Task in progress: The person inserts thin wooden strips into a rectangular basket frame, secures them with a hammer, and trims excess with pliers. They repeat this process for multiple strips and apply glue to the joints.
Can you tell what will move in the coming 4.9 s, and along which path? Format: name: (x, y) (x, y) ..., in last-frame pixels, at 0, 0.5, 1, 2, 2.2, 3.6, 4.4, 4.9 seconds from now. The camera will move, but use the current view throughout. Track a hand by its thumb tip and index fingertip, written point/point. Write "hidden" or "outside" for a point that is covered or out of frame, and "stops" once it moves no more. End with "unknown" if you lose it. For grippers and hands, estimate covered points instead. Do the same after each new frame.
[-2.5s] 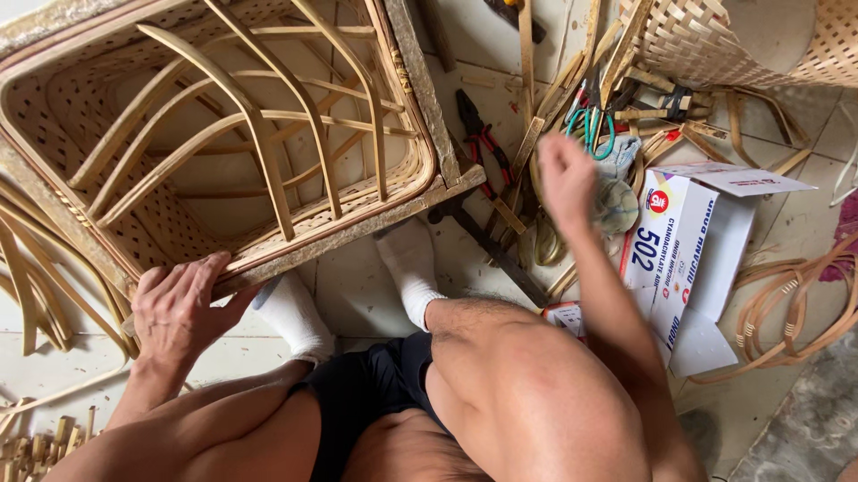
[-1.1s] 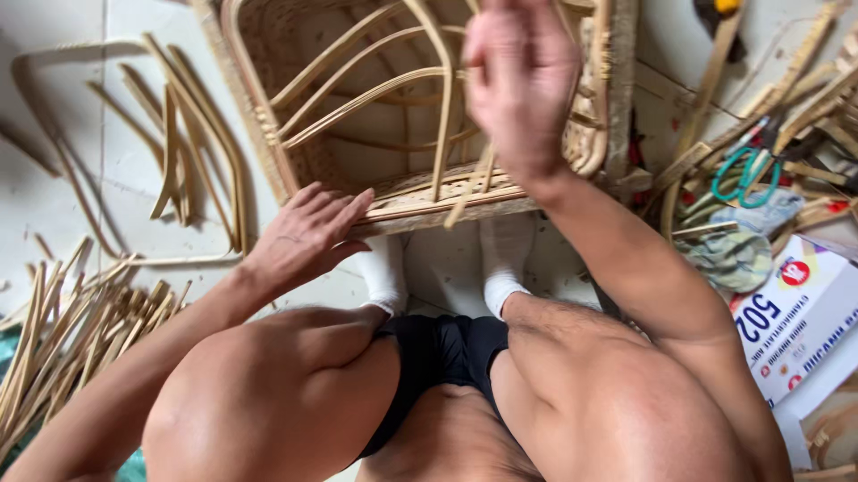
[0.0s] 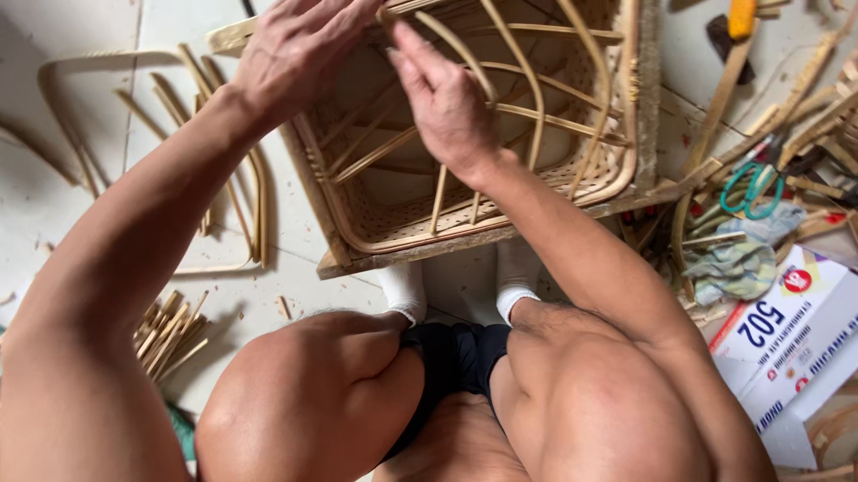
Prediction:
woven basket in wooden frame: (463, 107) (450, 108) (460, 122) (483, 128) (488, 107) hidden (465, 108) (471, 87)
hammer: (641, 263) (641, 263) (641, 263) (641, 263) (641, 263) (641, 263) (641, 263) (628, 219)
thin curved bamboo strip: (441, 181) (428, 173) (451, 90) stops
thin curved bamboo strip: hidden hidden hidden hidden hidden (417, 163) (403, 110) (403, 110)
left hand: (353, 35)/outside (349, 35)/(388, 2) (343, 74)/(338, 14) (407, 248)/(398, 206) (402, 259)/(393, 220) unknown
right hand: (395, 58)/(392, 16) (380, 78)/(377, 40) outside outside outside (368, 61)/(357, 32) (717, 182)/(733, 168) (601, 224)/(623, 205)

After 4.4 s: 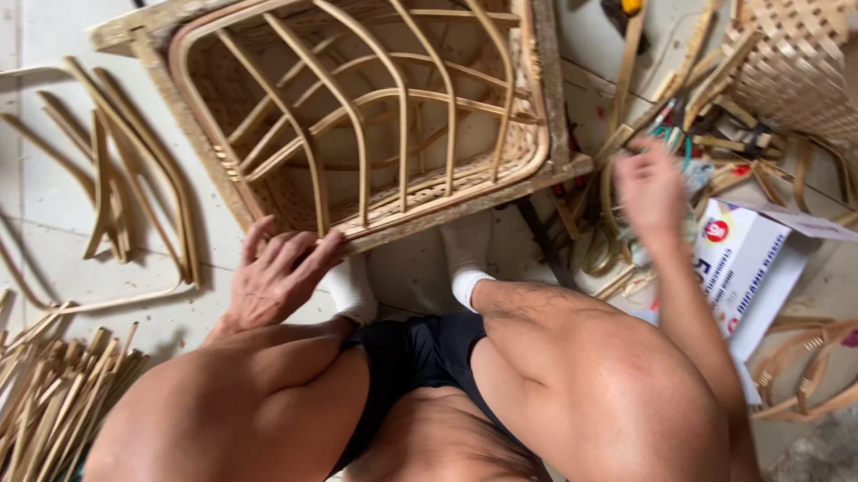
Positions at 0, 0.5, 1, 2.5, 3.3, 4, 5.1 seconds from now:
woven basket in wooden frame: (365, 107) (370, 85) (360, 93) (384, 69) (377, 97) (367, 64) (348, 56)
hammer: (543, 241) (546, 203) (608, 217) (40, 292) (346, 25) outside outside
left hand: (326, 261)/(337, 230) (327, 256)/(357, 225) (327, 242)/(343, 211) (179, 219)/(203, 197) (270, 194)/(213, 150) (217, 142)/(136, 96) (209, 128)/(165, 95)
right hand: (621, 160)/(633, 145) (529, 213)/(547, 192) (594, 231)/(596, 230) (268, 247)/(284, 217) (518, 70)/(513, 19) outside outside

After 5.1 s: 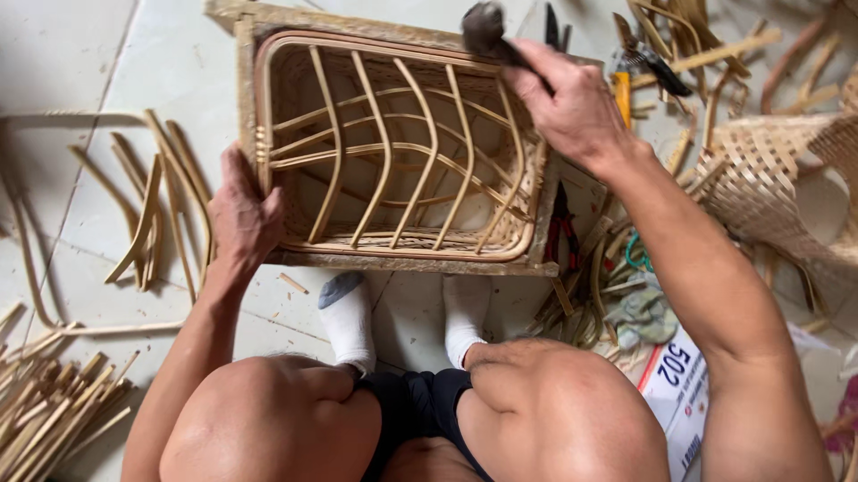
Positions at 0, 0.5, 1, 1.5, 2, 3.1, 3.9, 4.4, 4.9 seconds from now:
woven basket in wooden frame: (395, 145) (388, 126) (379, 105) (376, 110) (388, 104) (390, 93) (375, 106) (379, 95) hidden
hammer: (509, 54) (610, 115) (537, 233) (440, 240) (178, 111) (192, 264) (544, 259) (492, 290) (492, 290)
red-handled pliers: (562, 228) (562, 228) (562, 228) (562, 228) (562, 228) (562, 228) (562, 228) (567, 219) (589, 146)
right hand: (523, 74)/(514, 51) (586, 118)/(586, 119) (537, 210)/(535, 205) (503, 198)/(509, 175) (274, 97)/(256, 55) (329, 245)/(291, 203) (526, 263)/(539, 243) (549, 249)/(585, 220) (565, 201)/(557, 198)

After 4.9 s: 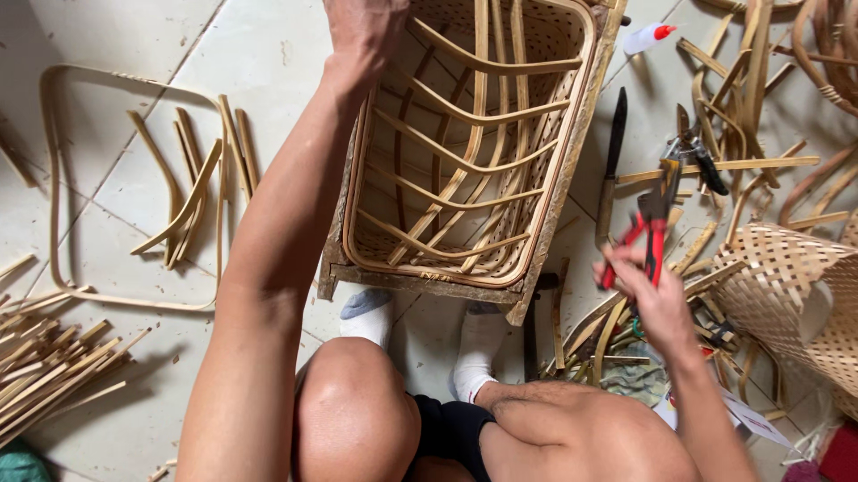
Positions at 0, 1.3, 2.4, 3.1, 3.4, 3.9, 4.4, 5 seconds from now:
woven basket in wooden frame: hidden (486, 149) (485, 136) (473, 152) (472, 144) (461, 136) (461, 134) (472, 146)
red-handled pliers: (648, 225) (468, 21) (465, 17) (470, 50) (480, 48) (576, 228) (570, 236) (570, 236)
glue bottle with red cap: (646, 37) (646, 37) (646, 37) (646, 37) (646, 37) (646, 37) (646, 37) (681, 28)
right hand: (617, 267)/(605, 263) (495, 67)/(494, 83) (514, 60)/(529, 62) (472, 82)/(454, 88) (465, 76)/(466, 92) (574, 249)/(586, 265) (628, 140)/(646, 126) (660, 27)/(680, 18)

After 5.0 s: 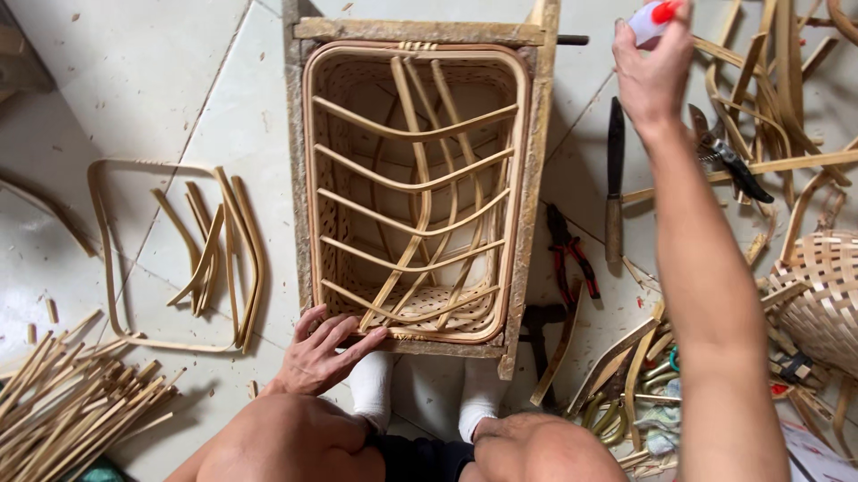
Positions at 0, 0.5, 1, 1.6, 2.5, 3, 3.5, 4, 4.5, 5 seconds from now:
woven basket in wooden frame: (416, 190) (409, 199) (403, 195) (405, 193) (410, 195) (407, 198) (404, 196) (404, 194) (404, 200) (408, 211)
glue bottle with red cap: (650, 21) (418, 69) (400, 59) (456, 59) (558, 61) (581, 72) (568, 125) (535, 175) (533, 224) (527, 286)
left hand: (353, 345)/(381, 329) (357, 349)/(323, 312) (334, 329)/(298, 300) (330, 324)/(297, 300) (333, 321)/(304, 297) stops
right hand: (619, 28)/(642, 13) (427, 97)/(423, 57) (416, 81)/(408, 48) (476, 78)/(472, 50) (563, 80)/(567, 52) (583, 94)/(594, 64) (553, 147)/(574, 134) (541, 172)/(540, 186) (535, 226)/(536, 238) (525, 288)/(526, 295)

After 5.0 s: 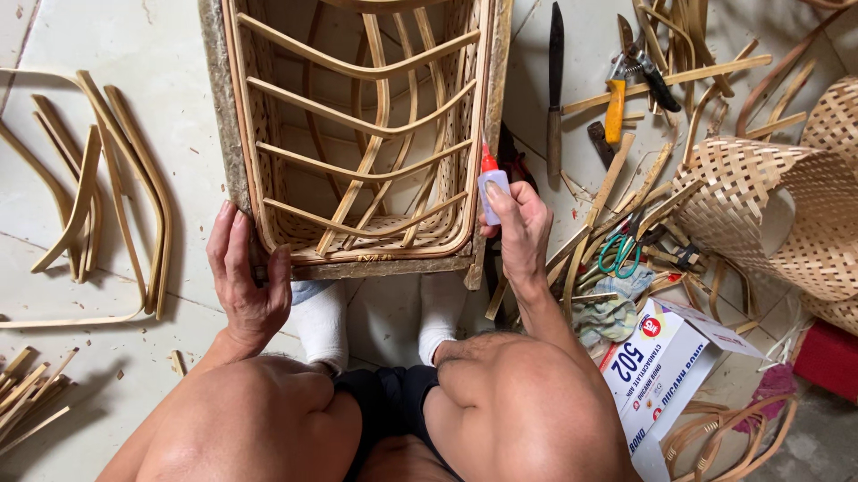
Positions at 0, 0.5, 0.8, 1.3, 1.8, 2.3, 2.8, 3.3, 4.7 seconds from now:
woven basket in wooden frame: (362, 107) (365, 124) (362, 139) (364, 149) (372, 150) (376, 150) (375, 146) (381, 141) (395, 126)
glue bottle with red cap: (493, 191) (489, 228) (487, 267) (485, 288) (513, 265) (500, 266) (466, 263) (434, 262) (315, 202)
left hand: (279, 246)/(242, 216) (282, 245)/(245, 214) (282, 243)/(244, 215) (302, 256)/(272, 228) (313, 264)/(324, 243) (307, 263)/(240, 213) (300, 254)/(256, 204) stops
right hand: (496, 189)/(493, 201) (491, 224)/(490, 234) (488, 265)/(485, 271) (485, 287)/(483, 294) (513, 281)/(522, 246) (503, 276)/(508, 247) (469, 276)/(473, 245) (438, 274)/(437, 244) (328, 197)/(310, 176)

